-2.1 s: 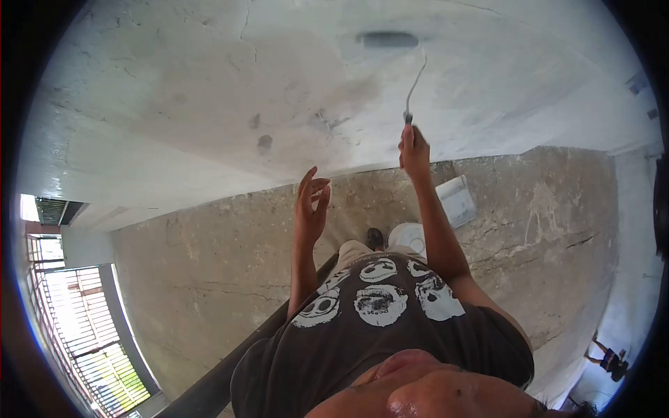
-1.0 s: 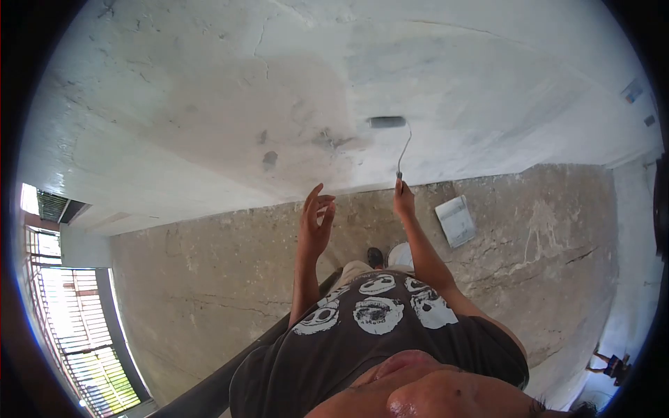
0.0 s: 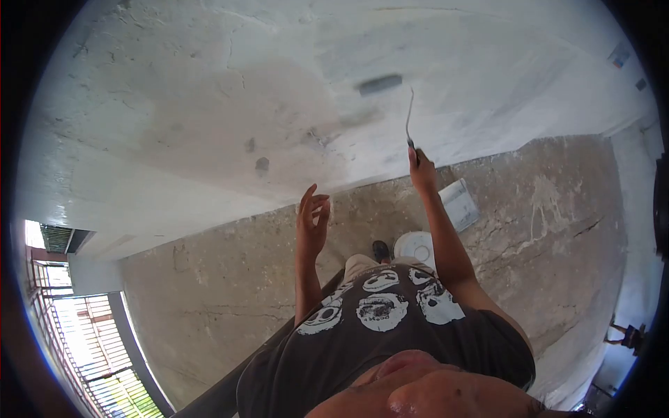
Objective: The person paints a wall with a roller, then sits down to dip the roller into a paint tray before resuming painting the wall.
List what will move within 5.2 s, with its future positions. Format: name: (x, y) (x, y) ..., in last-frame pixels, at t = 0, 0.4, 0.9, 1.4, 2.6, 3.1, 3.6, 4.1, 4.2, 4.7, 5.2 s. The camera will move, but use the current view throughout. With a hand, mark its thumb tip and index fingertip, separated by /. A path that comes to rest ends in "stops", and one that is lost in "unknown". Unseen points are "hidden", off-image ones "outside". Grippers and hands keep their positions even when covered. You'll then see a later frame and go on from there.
small paint roller with black handle: (410, 110) (396, 144) (408, 112) (404, 125) (402, 138) (382, 84) (382, 130) (386, 145) (383, 138) (375, 144) (388, 105)
left hand: (326, 204)/(325, 197) (324, 204)/(323, 198) (322, 205)/(313, 188) (324, 205)/(314, 188) (332, 208)/(327, 194) (333, 209)/(324, 191) (330, 208)/(321, 193) (329, 207)/(324, 195) (329, 207)/(322, 194) stops
right hand: (410, 150)/(415, 159) (392, 177)/(394, 183) (399, 153)/(399, 162) (399, 165)/(399, 176) (405, 167)/(408, 182) (379, 137)/(384, 145) (376, 170)/(380, 176) (383, 179)/(388, 186) (380, 174)/(385, 181) (372, 180)/(375, 187) (378, 145)/(381, 150)

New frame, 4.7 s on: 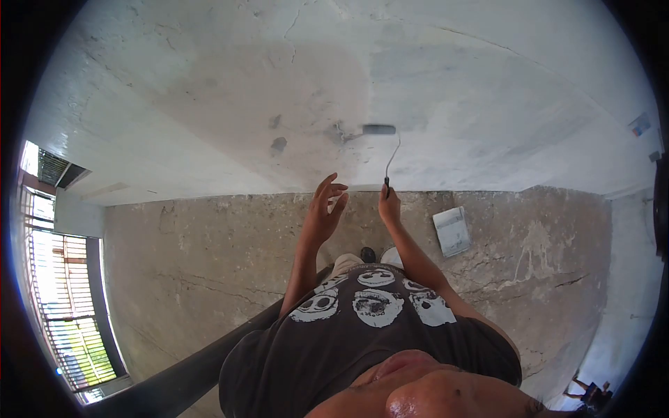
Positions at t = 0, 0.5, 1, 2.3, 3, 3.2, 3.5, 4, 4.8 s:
small paint roller with black handle: (395, 152) (419, 117) (427, 131) (465, 126) (467, 131) (438, 145) (463, 136) (457, 140) (416, 141)
right hand: (385, 185)/(386, 192) (401, 152)/(402, 158) (410, 167)/(409, 175) (450, 155)/(438, 168) (450, 155)/(435, 170) (425, 171)/(415, 187) (451, 158)/(435, 171) (448, 154)/(430, 161) (410, 161)/(391, 173)

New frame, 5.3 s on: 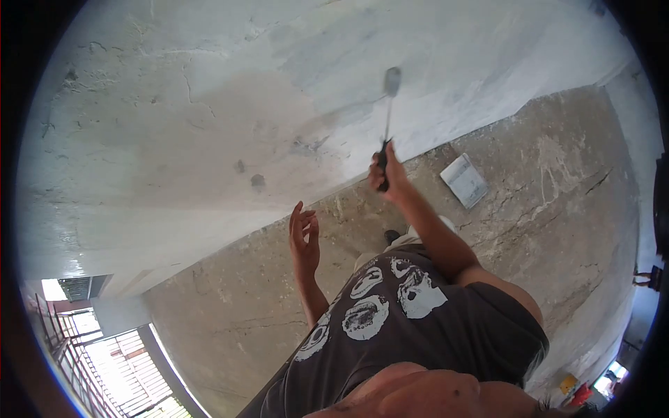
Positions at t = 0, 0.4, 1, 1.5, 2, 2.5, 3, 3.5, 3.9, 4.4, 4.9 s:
small paint roller with black handle: (388, 120) (400, 124) (391, 132) (419, 106) (431, 105) (406, 119) (399, 125) (366, 146) (370, 144) (443, 201) (494, 322)
left hand: (315, 219)/(303, 204) (324, 219)/(311, 202) (326, 221)/(313, 203) (322, 221)/(313, 206) (312, 221)/(302, 206) (315, 222)/(307, 210) (319, 223)/(312, 208) (324, 223)/(312, 205) (331, 223)/(328, 214) (368, 240)/(362, 225) (412, 299)/(408, 282)
right hand: (391, 142)/(378, 162) (410, 142)/(399, 162) (405, 152)/(397, 174) (415, 125)/(398, 140) (430, 118)/(414, 129) (409, 136)/(396, 153) (403, 146)/(391, 164) (374, 167)/(368, 191) (383, 163)/(379, 188) (443, 219)/(441, 234) (488, 319)/(479, 327)

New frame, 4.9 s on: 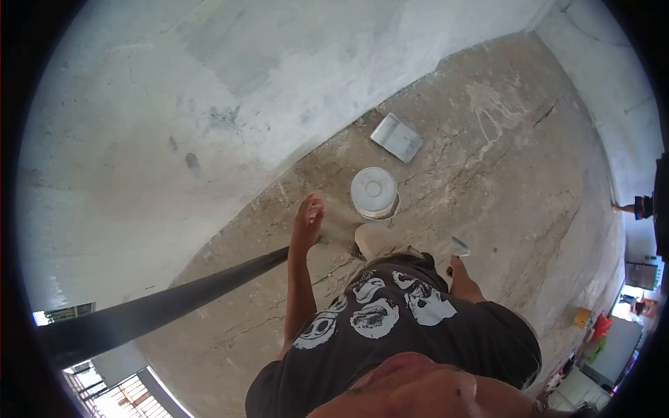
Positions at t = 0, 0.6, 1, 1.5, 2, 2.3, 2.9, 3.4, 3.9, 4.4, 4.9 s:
small paint roller with black handle: (460, 254) (465, 145) (444, 144) (406, 133) (399, 163) (392, 169) (386, 131) (400, 136) (389, 135) (385, 131) (402, 138)
left hand: (323, 208)/(316, 195) (342, 180)/(337, 175) (362, 167)/(357, 169) (370, 174)/(361, 174) (364, 172)/(355, 176) (362, 186)/(353, 192) (367, 196)/(361, 192) (364, 175)/(360, 172) (353, 148)/(348, 145) (349, 136)/(346, 135) (347, 142)/(344, 140)
right hand: (453, 253)/(446, 264) (460, 174)/(463, 180) (444, 157)/(448, 167) (406, 146)/(412, 155) (391, 181)/(399, 183) (387, 186)/(389, 192) (396, 138)/(400, 137) (405, 148)/(407, 149) (396, 144)/(400, 144) (394, 140)/(398, 141) (412, 147)/(415, 147)

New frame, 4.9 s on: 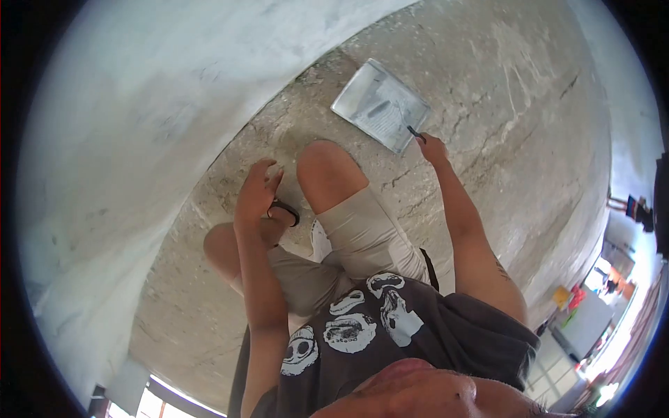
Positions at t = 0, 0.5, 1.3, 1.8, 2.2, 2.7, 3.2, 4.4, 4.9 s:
small paint roller with black handle: (397, 115) (401, 115) (433, 61) hidden hidden (235, 17) (260, 38) hidden (135, 8)
left hand: (280, 173)/(272, 163) (290, 176)/(280, 167) (284, 174)/(271, 160) (277, 177)/(266, 164) (271, 172)/(261, 159) (274, 176)/(265, 163) (276, 176)/(266, 164) (262, 164)/(246, 149) (249, 164)/(232, 155)
right hand: (418, 138)/(421, 135) (407, 140)/(412, 140) (421, 126)/(418, 124) (295, 56)/(309, 30) (258, 48)/(276, 17) (288, 116)/(292, 82) (304, 118)/(310, 88) (191, 84)/outside (230, 123)/(206, 67)

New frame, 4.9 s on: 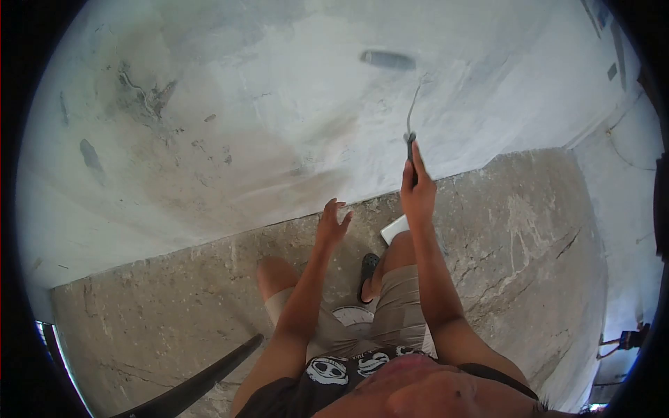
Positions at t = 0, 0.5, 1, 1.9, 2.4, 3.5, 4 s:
small paint roller with black handle: (411, 110) (389, 140) (402, 99) (377, 147) (394, 96) (366, 135) (371, 114)
right hand: (409, 164)/(415, 144) (386, 193)/(391, 174) (400, 157)/(407, 135) (381, 197)/(385, 176) (396, 158)/(404, 129) (367, 193)/(373, 167) (372, 177)/(380, 148)

